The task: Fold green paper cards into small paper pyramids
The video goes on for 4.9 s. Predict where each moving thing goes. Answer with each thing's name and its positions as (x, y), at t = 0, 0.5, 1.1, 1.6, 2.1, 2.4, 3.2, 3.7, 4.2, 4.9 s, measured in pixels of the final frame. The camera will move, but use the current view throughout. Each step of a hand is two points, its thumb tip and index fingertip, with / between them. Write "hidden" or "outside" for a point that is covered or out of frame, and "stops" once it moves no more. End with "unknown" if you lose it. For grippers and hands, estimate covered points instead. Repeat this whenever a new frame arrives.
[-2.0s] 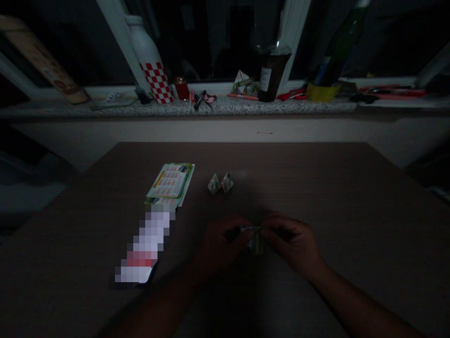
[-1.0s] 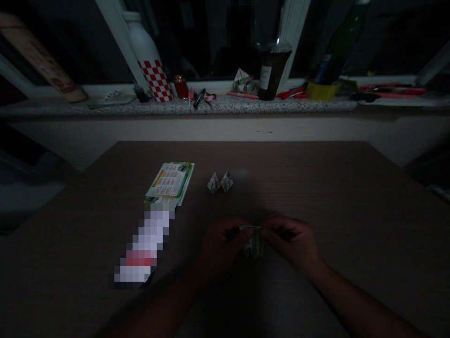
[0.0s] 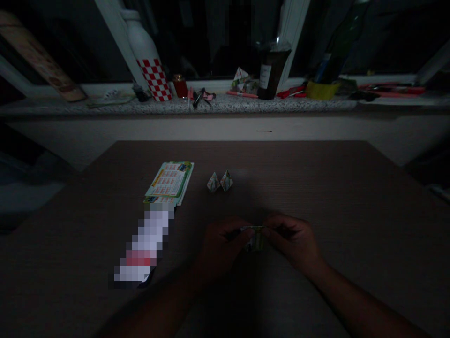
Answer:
green printed paper card: (255, 238) (258, 239) (260, 242) (260, 235) (261, 232) (262, 230) (264, 223) (264, 221) (266, 218) (254, 219)
left hand: (255, 232)/(256, 235) (256, 231)/(255, 236) (251, 227)/(252, 232) (251, 227)/(253, 224) (250, 227)/(253, 227) (250, 227)/(253, 227) (250, 225)/(253, 227) (250, 224)/(253, 228) (250, 224)/(252, 230) (245, 225)/(247, 216)
right hand: (263, 229)/(264, 233) (267, 228)/(269, 232) (267, 226)/(270, 230) (270, 222)/(271, 226) (271, 218)/(272, 222) (273, 217)/(273, 220) (276, 212)/(275, 217) (277, 212)/(276, 217) (279, 209)/(279, 215) (268, 226)/(262, 223)

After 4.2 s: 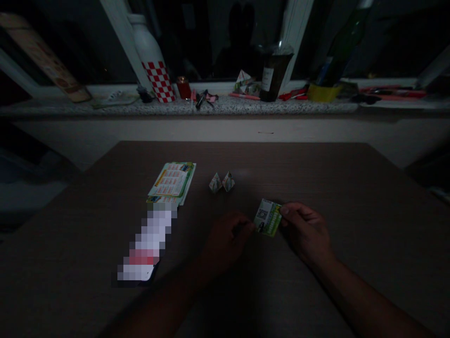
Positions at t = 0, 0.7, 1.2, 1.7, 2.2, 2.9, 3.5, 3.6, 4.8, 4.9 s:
green printed paper card: (268, 218) (257, 219) (256, 218) (258, 221) (256, 226) (252, 227) (254, 230) (253, 231) (256, 226) (256, 226)
left hand: (252, 224)/(254, 229) (247, 225)/(249, 216) (246, 223)/(248, 220) (247, 224)/(250, 221) (237, 225)/(255, 211) (236, 228)/(247, 222) (241, 245)/(251, 243) (240, 246)/(249, 244) (247, 229)/(243, 228) (247, 226)/(243, 228)
right hand: (281, 209)/(281, 215) (271, 226)/(265, 223) (269, 226)/(265, 219) (264, 230)/(267, 231) (268, 240)/(268, 243) (268, 248)/(262, 246) (260, 240)/(251, 230) (260, 240)/(251, 230) (259, 232)/(255, 226) (259, 233)/(255, 227)

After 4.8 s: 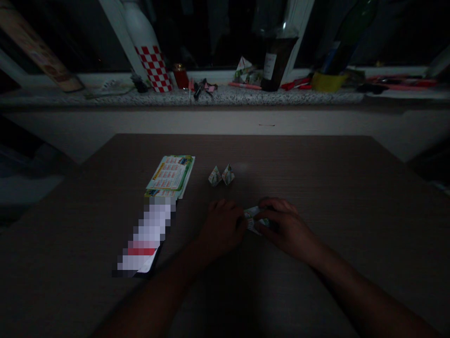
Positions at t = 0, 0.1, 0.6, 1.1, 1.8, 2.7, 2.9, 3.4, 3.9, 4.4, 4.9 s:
left hand: (246, 222)/(242, 222) (247, 220)/(243, 221) (246, 218)/(243, 220) (247, 217)/(243, 219) (247, 219)/(243, 218) (248, 219)/(243, 218) (247, 218)/(243, 219) (247, 217)/(243, 219) (242, 212)/(240, 219) (248, 219)/(245, 212) (260, 231)/(254, 231)
right hand: (259, 226)/(255, 220) (259, 226)/(255, 220) (260, 229)/(255, 220) (262, 230)/(253, 217) (253, 222)/(250, 218) (256, 227)/(249, 218) (252, 225)/(250, 217) (264, 232)/(250, 219) (260, 229)/(253, 227) (265, 229)/(262, 229) (261, 235)/(260, 235)

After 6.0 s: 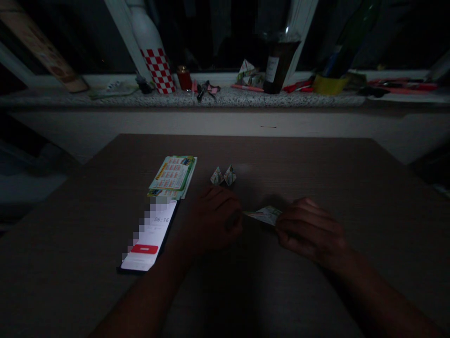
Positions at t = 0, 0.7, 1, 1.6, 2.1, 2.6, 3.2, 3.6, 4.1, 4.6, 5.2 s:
green printed paper card: (265, 216) (263, 220) (261, 218) (261, 223) (259, 226) (253, 217) (257, 221) (253, 213) (263, 219) (261, 214) (258, 213)
left hand: (237, 217)/(239, 214) (255, 229)/(259, 228) (252, 228)/(258, 229) (250, 218)/(248, 205) (254, 222)/(251, 219) (254, 222)/(248, 207) (255, 222)/(253, 220) (237, 208)/(238, 208) (256, 223)/(260, 222) (249, 214)/(252, 214) (249, 213)/(250, 214)
right hand: (281, 228)/(281, 232) (272, 233)/(271, 234) (273, 235)/(271, 233) (272, 223)/(274, 225) (266, 221)/(267, 226) (268, 229)/(266, 226) (266, 232)/(263, 228) (270, 232)/(267, 229) (270, 225)/(269, 224) (267, 219)/(273, 198) (276, 212)/(279, 202)

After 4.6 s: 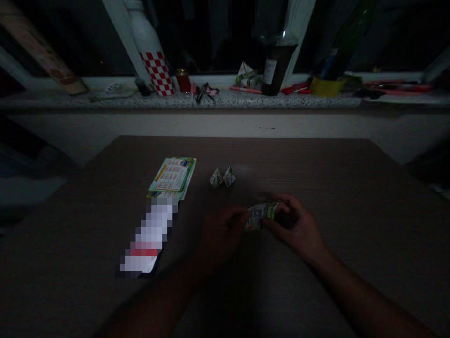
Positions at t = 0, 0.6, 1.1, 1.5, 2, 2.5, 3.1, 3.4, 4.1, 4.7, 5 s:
green printed paper card: (259, 215) (257, 213) (258, 233) (257, 237) (256, 237) (262, 225) stops
left hand: (248, 215)/(251, 215) (248, 214)/(248, 215) (249, 223)/(250, 226) (249, 223)/(256, 216) (252, 221)/(248, 214) (245, 207)/(256, 218) (257, 225)/(259, 227) stops
right hand: (265, 219)/(271, 199) (274, 212)/(277, 202) (266, 221)/(265, 224) (262, 223)/(259, 220) (264, 247)/(258, 234) (264, 228)/(261, 229) (263, 226)/(266, 237) (264, 228)/(269, 241) (263, 227)/(266, 240) (262, 228)/(268, 241) (263, 228)/(271, 243)

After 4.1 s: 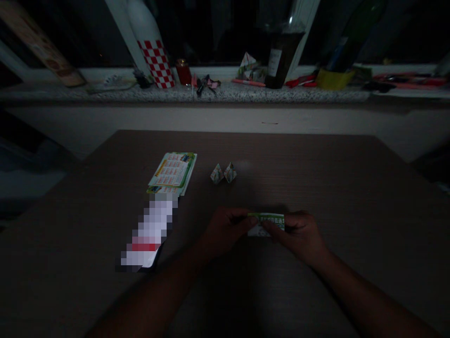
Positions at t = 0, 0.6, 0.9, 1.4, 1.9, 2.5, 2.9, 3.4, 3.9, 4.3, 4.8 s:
green printed paper card: (266, 224) (265, 224) (266, 224) (266, 224) (266, 225) (266, 225) (266, 226) (266, 225) (264, 216) (258, 211) (251, 209)
left hand: (258, 221)/(260, 228) (258, 221)/(260, 226) (258, 221)/(260, 227) (258, 221)/(260, 226) (258, 221)/(260, 228) (257, 222)/(260, 227) (258, 224)/(261, 227) (258, 221)/(261, 226) (254, 211)/(259, 217) (248, 207)/(252, 210) (242, 203)/(244, 206)
right hand: (264, 225)/(267, 237) (263, 225)/(269, 238) (264, 225)/(272, 240) (264, 223)/(273, 241) (264, 224)/(272, 240) (263, 225)/(273, 241) (264, 227)/(274, 244) (264, 226)/(272, 238) (260, 221)/(259, 221) (266, 215)/(267, 229) (270, 220)/(268, 208)

